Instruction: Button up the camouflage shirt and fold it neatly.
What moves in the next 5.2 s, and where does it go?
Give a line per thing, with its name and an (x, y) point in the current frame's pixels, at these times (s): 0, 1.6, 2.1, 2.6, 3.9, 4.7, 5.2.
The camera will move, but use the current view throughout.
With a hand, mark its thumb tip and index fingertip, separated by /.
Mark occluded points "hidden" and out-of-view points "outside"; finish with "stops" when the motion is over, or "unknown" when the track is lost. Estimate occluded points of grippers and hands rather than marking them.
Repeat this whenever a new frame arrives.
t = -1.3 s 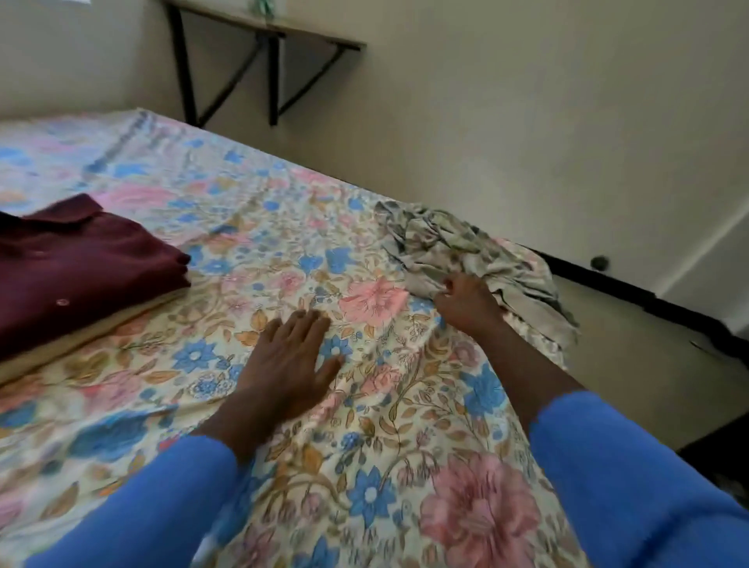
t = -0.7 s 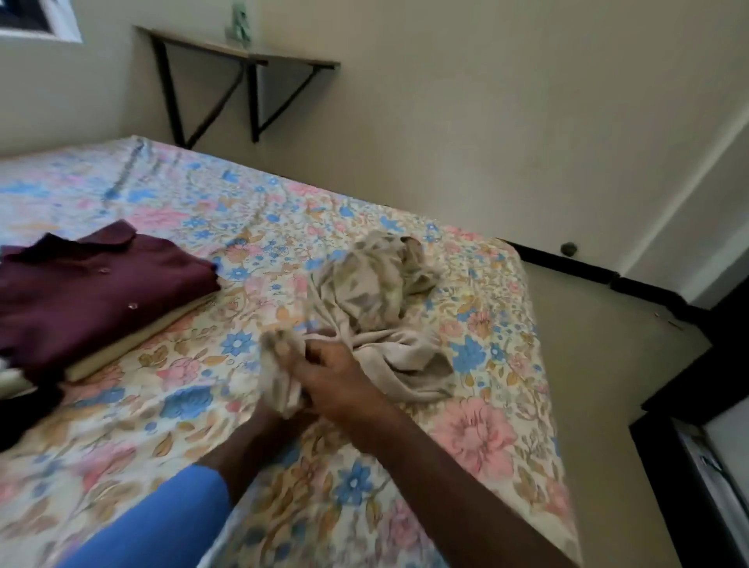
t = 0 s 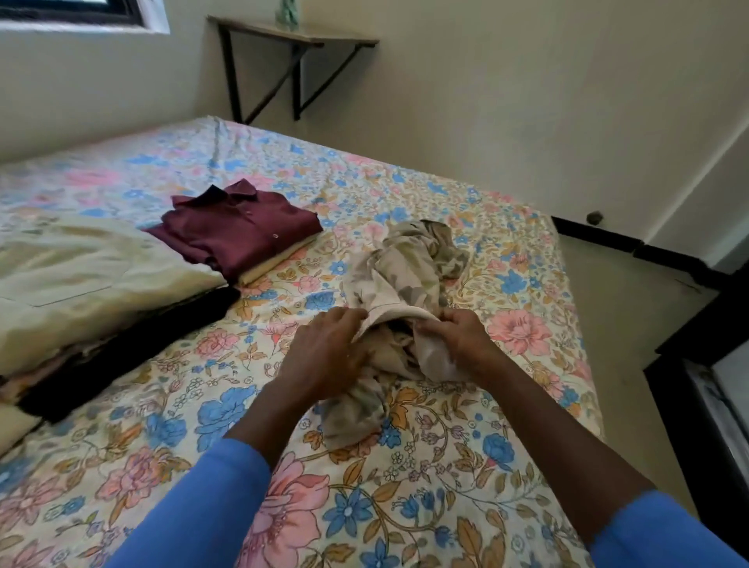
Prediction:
camouflage shirt: (396, 310) (555, 129) (505, 294) (462, 436) (423, 376) (570, 154) (697, 158)
left hand: (374, 345)/(368, 312) outside unknown
right hand: (415, 328)/(417, 326) outside unknown

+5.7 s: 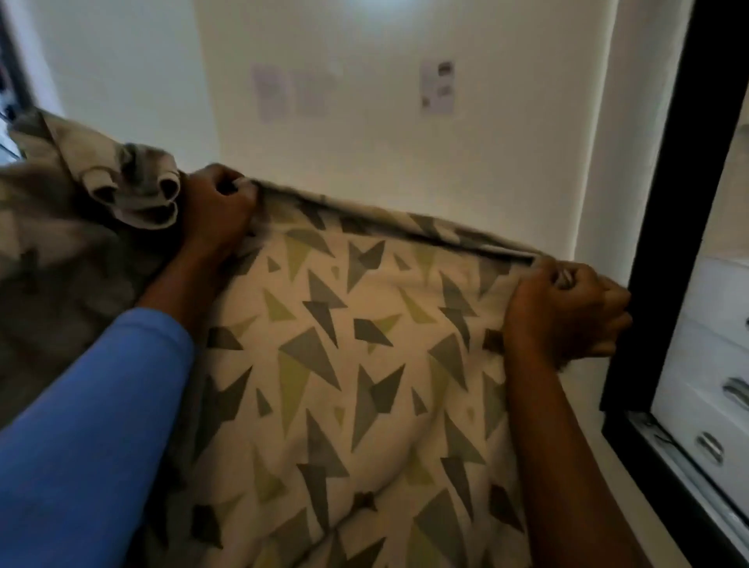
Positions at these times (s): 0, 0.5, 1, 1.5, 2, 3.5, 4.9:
camouflage shirt: (339, 386) (403, 485) (400, 495) (378, 509) (352, 562) (361, 510) (287, 253)
left hand: (249, 185)/(252, 185) (341, 392)/(335, 395) (339, 389)/(343, 381) (315, 411)/(317, 403) (310, 475)/(305, 471) (269, 390)/(277, 386) outside
right hand: (545, 273)/(552, 278) (496, 427)/(498, 430) (507, 412)/(508, 416) (522, 423)/(510, 421) (512, 480)/(499, 467) (471, 300)/(479, 306) outside

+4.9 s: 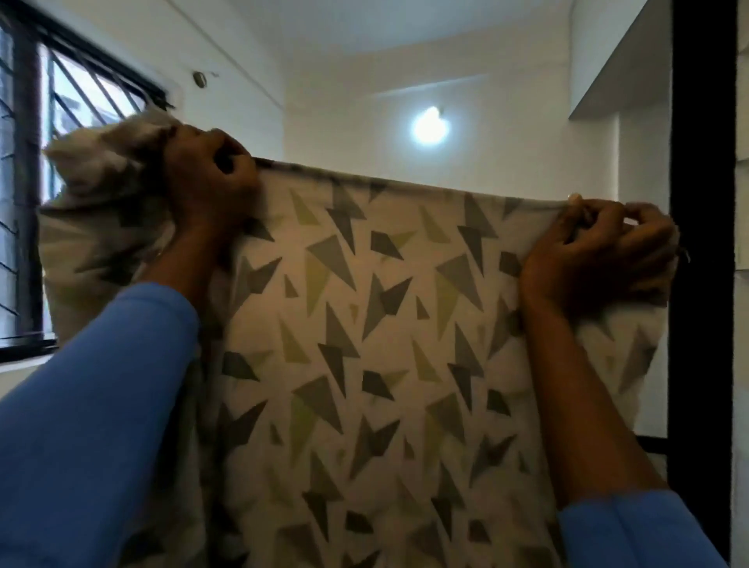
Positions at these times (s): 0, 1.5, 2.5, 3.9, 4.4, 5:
camouflage shirt: (374, 363) outside outside outside outside outside
left hand: (256, 176)/(258, 176) (340, 528)/(334, 536) (212, 524)/(201, 527) (242, 505)/(230, 547) (228, 516)/(209, 553) (219, 565)/outside
right hand: (581, 214)/(585, 227) (511, 560)/outside (305, 504)/(296, 501) outside/(284, 563) outside (295, 555)/(296, 564)

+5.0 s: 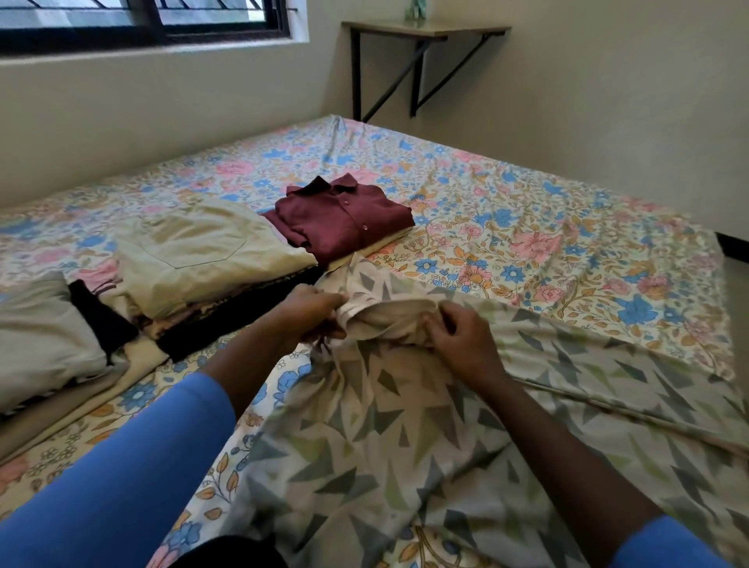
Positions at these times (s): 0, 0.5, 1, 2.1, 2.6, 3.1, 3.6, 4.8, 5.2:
camouflage shirt: (468, 416) (512, 401) (468, 423) (441, 460) (456, 455) (451, 424) (463, 436) (494, 411) (486, 399)
left hand: (344, 297)/(344, 309) (355, 299)/(343, 296) (287, 313)/(267, 314) (258, 431)/(248, 389) (372, 543)/(362, 512) (465, 564)/(473, 537) (441, 565)/(443, 542) (323, 466)/(348, 396) (290, 390)/(302, 378)
right hand: (427, 313)/(427, 321) (446, 311)/(465, 291) (362, 438)/(377, 386) outside/(313, 527) outside outside outside (410, 496)/(381, 443) (416, 336)/(405, 342)

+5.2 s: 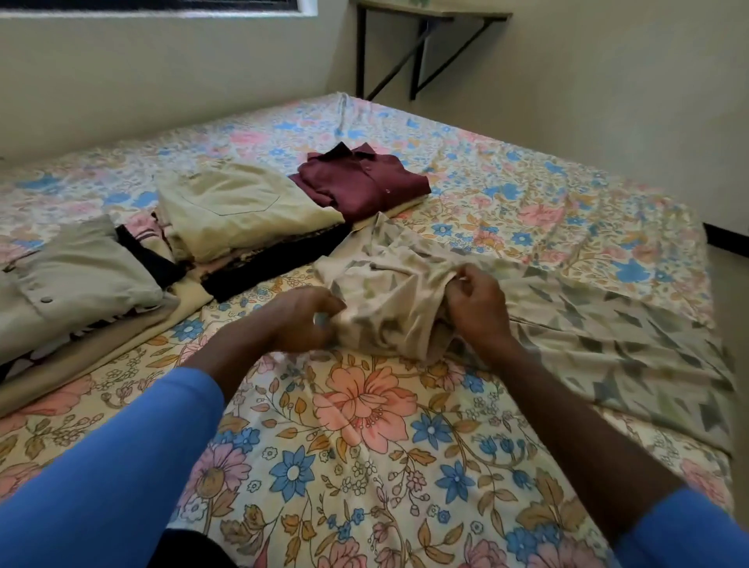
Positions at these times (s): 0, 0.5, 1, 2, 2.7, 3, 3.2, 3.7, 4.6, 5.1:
camouflage shirt: (515, 322) (503, 313) (491, 306) (468, 293) (468, 290) (475, 291) (476, 286) (505, 298) (505, 299) (534, 312)
left hand: (338, 320)/(346, 313) (360, 268)/(357, 266) (339, 278)/(337, 278) (346, 275)/(330, 273) (343, 275)/(331, 277) (343, 275)/(331, 277) (344, 276)/(332, 277) (356, 261)/(349, 252) (431, 334)/(443, 297) (430, 268)/(415, 252)
right hand: (451, 273)/(442, 279) (438, 269)/(442, 251) (437, 252)/(432, 228) (423, 213)/(440, 233) (421, 219)/(442, 245) (413, 249)/(435, 256) (412, 239)/(431, 238) (432, 297)/(436, 263) (455, 322)/(454, 303) (469, 296)/(464, 288)

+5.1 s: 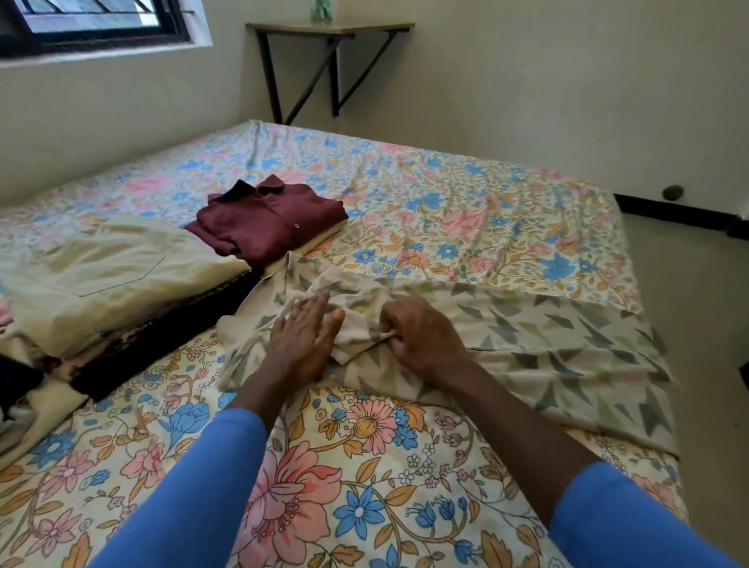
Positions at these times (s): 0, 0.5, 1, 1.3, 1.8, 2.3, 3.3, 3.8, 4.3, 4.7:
camouflage shirt: (462, 340) (405, 333) (451, 348) (442, 341) (399, 335) (387, 335) (313, 316) (321, 320) (437, 225) (388, 438)
left hand: (341, 314)/(331, 292) (492, 377)/(477, 346) (593, 405)/(571, 354) (577, 395)/(555, 366) (415, 382)/(401, 337) (441, 424)/(437, 373) (281, 334)/(278, 311) (309, 315)/(305, 312) (298, 177)/(372, 221) (291, 406)/(281, 397)
right hand: (393, 334)/(385, 327) (628, 370)/(654, 379) (654, 366)/(635, 372) (686, 345)/(676, 347) (435, 301)/(449, 307) (521, 344)/(540, 350) (354, 305)/(397, 308) (350, 317)/(372, 311) (329, 200)/(338, 192) (262, 508)/(280, 448)

